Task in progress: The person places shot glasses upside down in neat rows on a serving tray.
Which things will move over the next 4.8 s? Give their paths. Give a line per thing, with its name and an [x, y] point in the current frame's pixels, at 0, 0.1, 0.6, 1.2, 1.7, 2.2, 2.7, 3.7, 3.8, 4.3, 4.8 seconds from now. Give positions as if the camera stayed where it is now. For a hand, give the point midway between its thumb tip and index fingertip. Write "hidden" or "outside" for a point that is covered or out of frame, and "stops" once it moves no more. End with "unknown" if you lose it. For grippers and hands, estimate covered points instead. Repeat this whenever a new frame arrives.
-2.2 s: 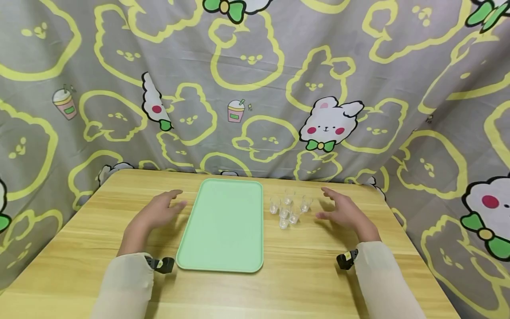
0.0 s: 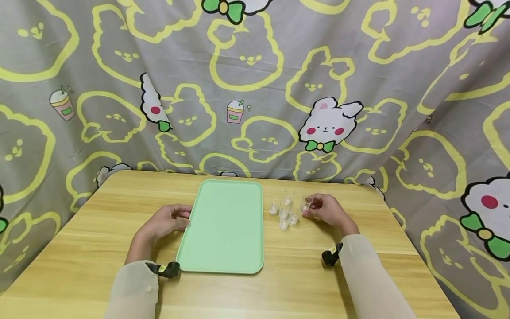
clear shot glass: [305, 206] [306, 206] [305, 206] [307, 196] [304, 179] [287, 174] [270, 174] [260, 182] [259, 182] [256, 185] [252, 189]
right hand: [305, 208] [306, 208] [304, 208] [305, 201] [302, 182] [285, 178] [270, 177] [258, 184] [257, 185] [255, 186] [252, 190]

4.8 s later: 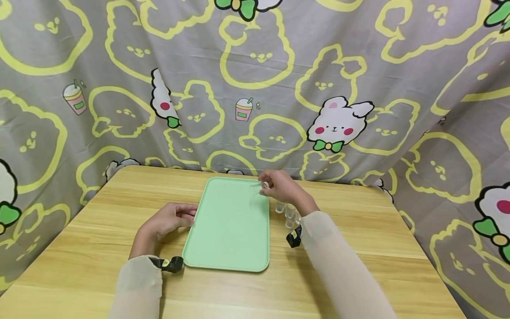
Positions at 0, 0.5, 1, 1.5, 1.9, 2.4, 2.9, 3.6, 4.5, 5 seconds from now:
clear shot glass: [260, 187] [257, 194] [254, 199] [254, 202] stops
right hand: [259, 188] [254, 192] [251, 196] [250, 200] [251, 201] [253, 195] [263, 187] [288, 184] [306, 193] [300, 198]

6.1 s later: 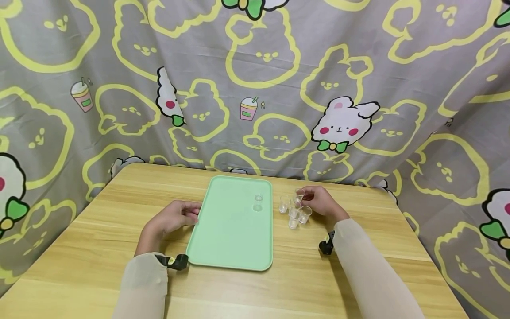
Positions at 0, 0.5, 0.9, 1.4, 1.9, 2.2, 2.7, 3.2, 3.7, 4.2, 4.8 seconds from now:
clear shot glass: [299, 198] [300, 195] [305, 189] [305, 177] [293, 169] [284, 169] [268, 172] [256, 176] [250, 184] [244, 193] [242, 199]
right hand: [299, 200] [299, 199] [304, 194] [305, 182] [295, 174] [284, 172] [268, 175] [257, 178] [248, 183] [240, 191] [239, 197]

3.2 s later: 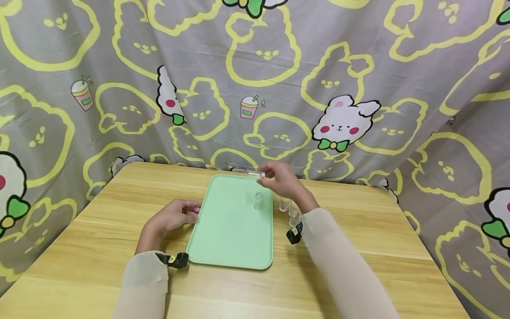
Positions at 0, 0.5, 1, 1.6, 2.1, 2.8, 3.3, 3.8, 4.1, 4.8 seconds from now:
clear shot glass: [257, 175] [250, 183] [244, 192] [242, 198] stops
right hand: [257, 177] [248, 182] [240, 190] [239, 196] [238, 195] [263, 182] [288, 186] [302, 195] [310, 204] [308, 220]

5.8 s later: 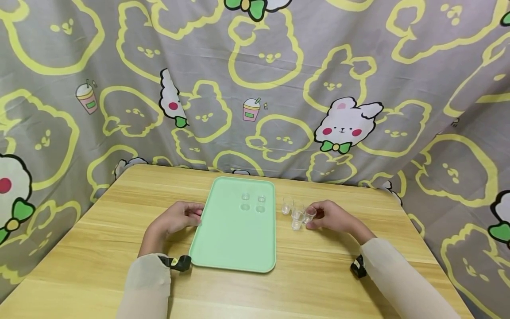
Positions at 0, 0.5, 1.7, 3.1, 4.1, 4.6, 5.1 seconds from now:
clear shot glass: [308, 216] [318, 211] [291, 181] [246, 184] [230, 189] [231, 198] [232, 199]
right hand: [308, 223] [317, 216] [291, 189] [246, 188] [230, 190] [229, 193] [228, 196]

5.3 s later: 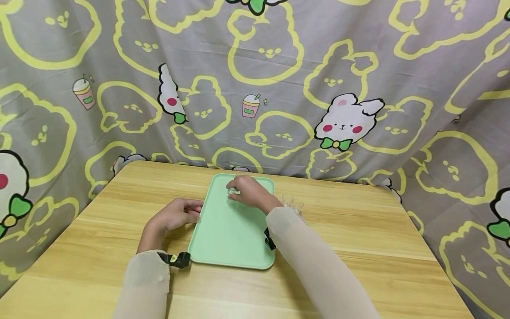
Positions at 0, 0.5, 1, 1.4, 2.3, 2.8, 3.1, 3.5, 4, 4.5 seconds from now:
right hand: [226, 194] [224, 194] [226, 187] [243, 181] [293, 192] [306, 208] [305, 217] [300, 225] [296, 229] [294, 227]

